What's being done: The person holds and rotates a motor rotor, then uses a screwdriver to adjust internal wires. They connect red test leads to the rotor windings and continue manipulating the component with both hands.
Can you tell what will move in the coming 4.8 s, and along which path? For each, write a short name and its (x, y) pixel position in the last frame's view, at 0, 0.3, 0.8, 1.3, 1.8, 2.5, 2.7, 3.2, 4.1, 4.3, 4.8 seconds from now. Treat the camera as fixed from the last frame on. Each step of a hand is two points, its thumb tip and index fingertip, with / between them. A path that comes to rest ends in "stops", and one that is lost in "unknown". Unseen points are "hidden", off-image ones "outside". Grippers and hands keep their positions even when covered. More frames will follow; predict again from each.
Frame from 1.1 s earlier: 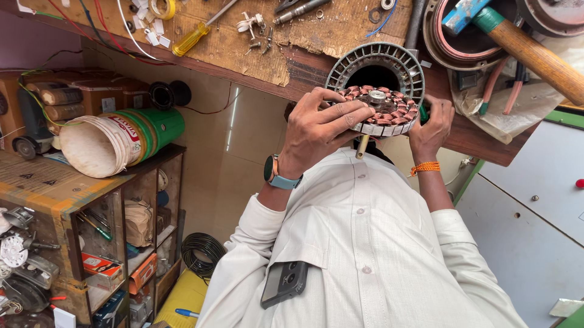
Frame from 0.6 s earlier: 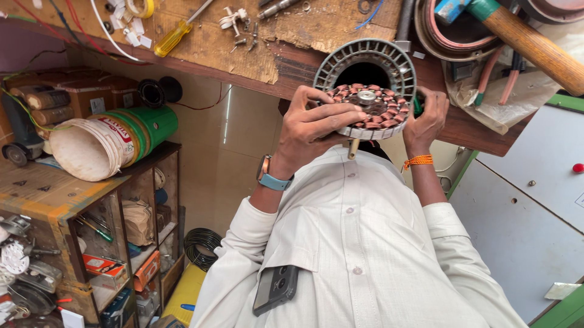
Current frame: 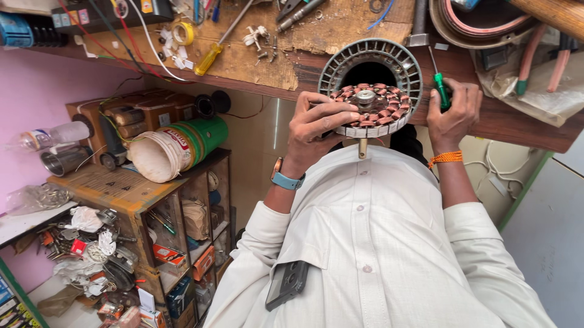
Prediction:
copper-wound motor rotor with shaft: (367, 108) (374, 105) (383, 103) (380, 105) (383, 104) (378, 109) (380, 107) (384, 105) (386, 106) (384, 105) (380, 109)
green-handled screwdriver: (441, 87) (444, 86) (459, 97) (458, 96) stops
left hand: (352, 133)/(355, 113) (355, 129)/(355, 101) (364, 121)/(363, 100) (371, 132)/(372, 104) (351, 123)/(353, 95) (362, 138)/(365, 110) (356, 135)/(357, 103) (361, 125)/(358, 99) (360, 122)/(360, 97) (363, 124)/(361, 101) (368, 140)/(370, 110)
right hand: (433, 86)/(445, 74) (437, 84)/(448, 72) (439, 78)/(458, 66) (439, 78)/(458, 66) (446, 81)/(455, 68) (448, 82)/(456, 68) (447, 81)/(457, 67) (440, 76)/(455, 67) stops

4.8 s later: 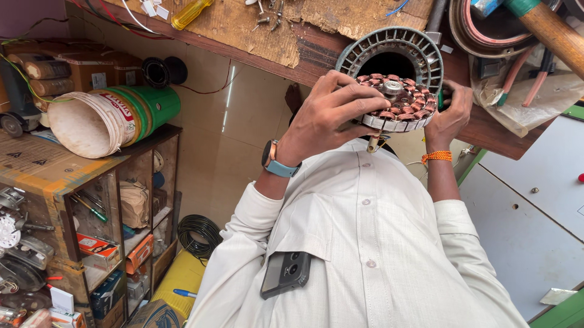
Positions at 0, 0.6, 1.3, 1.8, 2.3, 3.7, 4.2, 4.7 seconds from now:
copper-wound motor rotor with shaft: (391, 101) (391, 100) (384, 104) (374, 105) (380, 103) (390, 97) (387, 98) (391, 95)
green-handled screwdriver: (441, 97) (442, 97) (436, 89) (431, 89) (436, 87) (448, 97) (443, 86) (446, 90)
left hand: (370, 132)/(385, 101) (362, 118)/(371, 94) (360, 131)/(365, 103) (353, 135)/(355, 103) (354, 117)/(361, 92) (377, 121)/(381, 97) (375, 122)/(381, 98) (364, 109)/(370, 77)

